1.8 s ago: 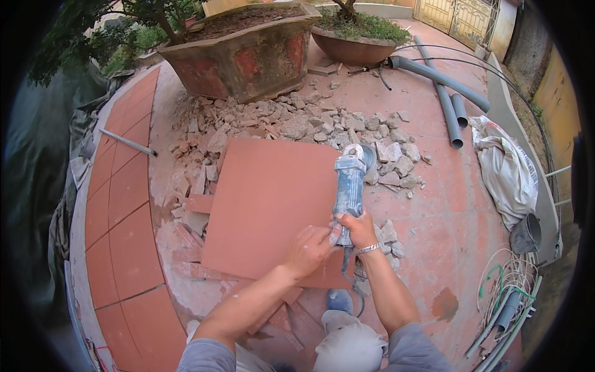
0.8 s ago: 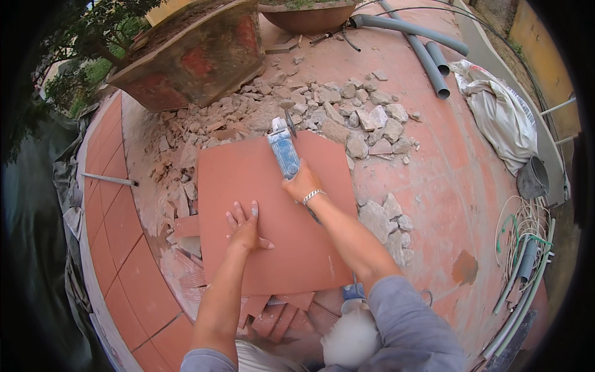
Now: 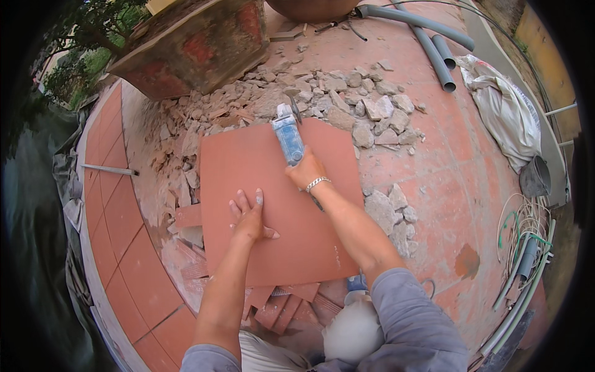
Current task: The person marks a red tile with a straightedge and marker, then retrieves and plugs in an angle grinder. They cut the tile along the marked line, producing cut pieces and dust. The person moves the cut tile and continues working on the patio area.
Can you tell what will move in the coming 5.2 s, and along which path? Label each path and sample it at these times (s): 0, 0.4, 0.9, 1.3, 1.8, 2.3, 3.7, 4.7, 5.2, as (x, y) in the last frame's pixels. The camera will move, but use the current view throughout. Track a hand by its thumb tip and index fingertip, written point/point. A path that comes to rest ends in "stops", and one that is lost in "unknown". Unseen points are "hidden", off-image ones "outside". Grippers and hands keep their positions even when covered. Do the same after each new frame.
blue angle grinder: (290, 139) (291, 139) (292, 139) (292, 140) (294, 144) (296, 152) (304, 174) (310, 189) (312, 193)
right hand: (291, 169)/(306, 153) (291, 169)/(308, 152) (292, 168)/(307, 154) (292, 169)/(308, 155) (294, 175)/(310, 161) (297, 183)/(313, 169) (304, 207)/(322, 188) (311, 221)/(327, 206) (313, 226)/(329, 210)

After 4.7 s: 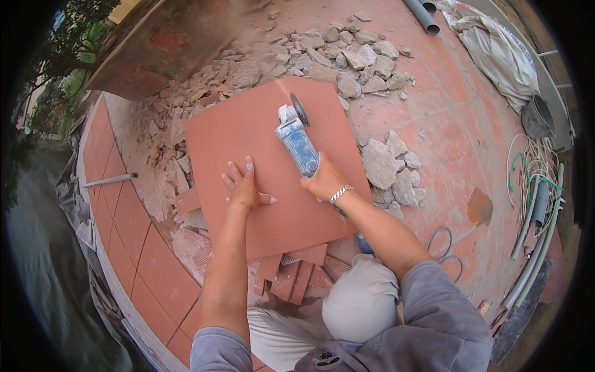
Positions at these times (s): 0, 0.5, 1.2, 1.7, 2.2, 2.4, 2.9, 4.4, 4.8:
blue angle grinder: (299, 146) (302, 150) (304, 156) (306, 159) (306, 161) (307, 161) (307, 161) (291, 133) (279, 115)
right hand: (306, 179)/(321, 161) (309, 184)/(324, 165) (312, 191)/(327, 172) (314, 195)/(331, 171) (314, 196)/(331, 173) (314, 196)/(331, 172) (314, 197)/(331, 173) (299, 166)/(313, 148) (288, 147)/(301, 129)

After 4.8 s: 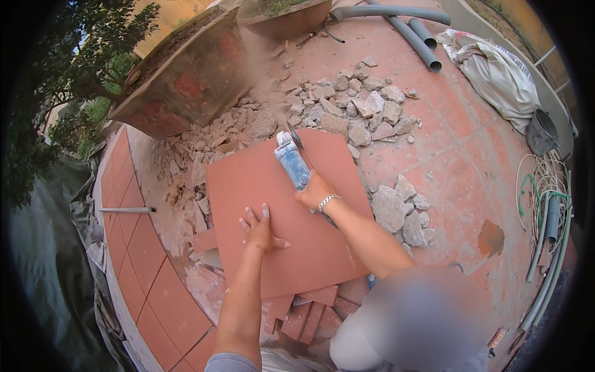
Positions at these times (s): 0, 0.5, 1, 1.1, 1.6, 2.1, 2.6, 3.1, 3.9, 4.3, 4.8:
blue angle grinder: (294, 166) (289, 157) (289, 156) (289, 156) (289, 156) (291, 157) (294, 163) (298, 169) (301, 174) (303, 178) (306, 184)
right hand: (301, 195)/(314, 178) (296, 185)/(309, 169) (294, 184)/(308, 169) (294, 184)/(308, 169) (296, 184)/(310, 169) (296, 185)/(310, 168) (300, 190)/(315, 173) (303, 197)/(318, 180) (305, 202)/(321, 186) (308, 207)/(322, 191) (311, 213)/(326, 197)

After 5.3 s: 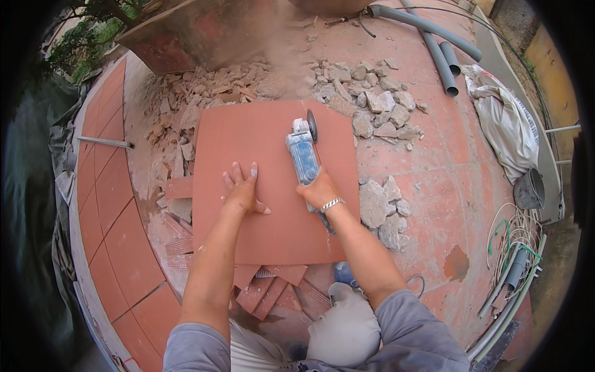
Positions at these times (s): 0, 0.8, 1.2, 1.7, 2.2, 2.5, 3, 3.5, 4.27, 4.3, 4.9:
blue angle grinder: (304, 158) (307, 171) (309, 178) (310, 182) (310, 182) (311, 182) (362, 164) (376, 163) (383, 171) (383, 173) (395, 168)
large square red tile: (276, 181) (276, 181) (276, 181) (276, 181) (276, 181) (276, 181) (262, 185) (269, 183) (273, 188) (273, 188) (274, 198)
right hand: (301, 187)/(318, 177) (305, 201)/(322, 189) (307, 209)/(323, 197) (309, 213)/(325, 201) (308, 213)/(325, 201) (307, 213)/(323, 198) (348, 203)/(359, 183) (362, 203)/(370, 183) (367, 213)/(376, 192) (368, 214)/(377, 193) (377, 209)/(386, 190)

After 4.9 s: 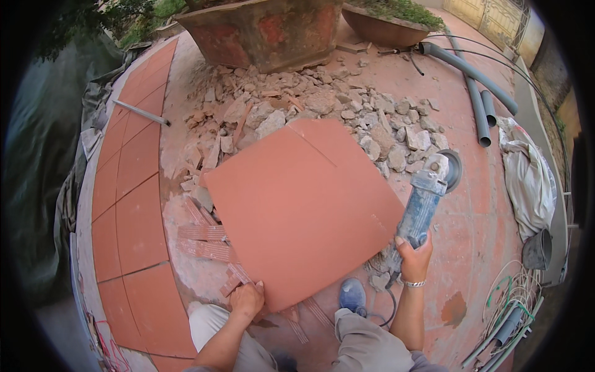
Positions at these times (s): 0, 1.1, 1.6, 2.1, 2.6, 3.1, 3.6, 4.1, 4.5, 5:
blue angle grinder: (423, 205) (428, 213) (382, 153) (304, 166) (305, 157) stops
large square red tile: (300, 209) (313, 209) (322, 211) (331, 216) stops
left hand: (263, 284)/(254, 289) (239, 211)/(211, 203) (263, 260)/(239, 264) (273, 233)/(255, 221) (289, 186)/(292, 189) stops
right hand: (400, 239)/(411, 223) (404, 255)/(415, 234) (368, 198)/(381, 179) (293, 195)/(314, 186) (294, 185)/(318, 175) stops

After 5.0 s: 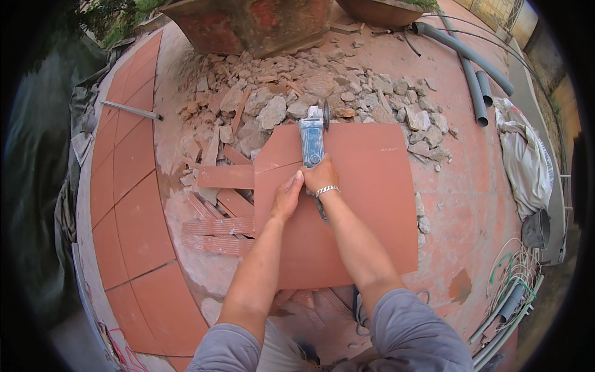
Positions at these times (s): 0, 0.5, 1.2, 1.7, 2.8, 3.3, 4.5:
blue angle grinder: (312, 141) (312, 143) (314, 147) (314, 152) (316, 159) stops
right hand: (303, 168)/(323, 161) (302, 170)/(325, 162) (302, 173)/(325, 166) (302, 178)/(325, 171) (307, 188)/(326, 179) stops

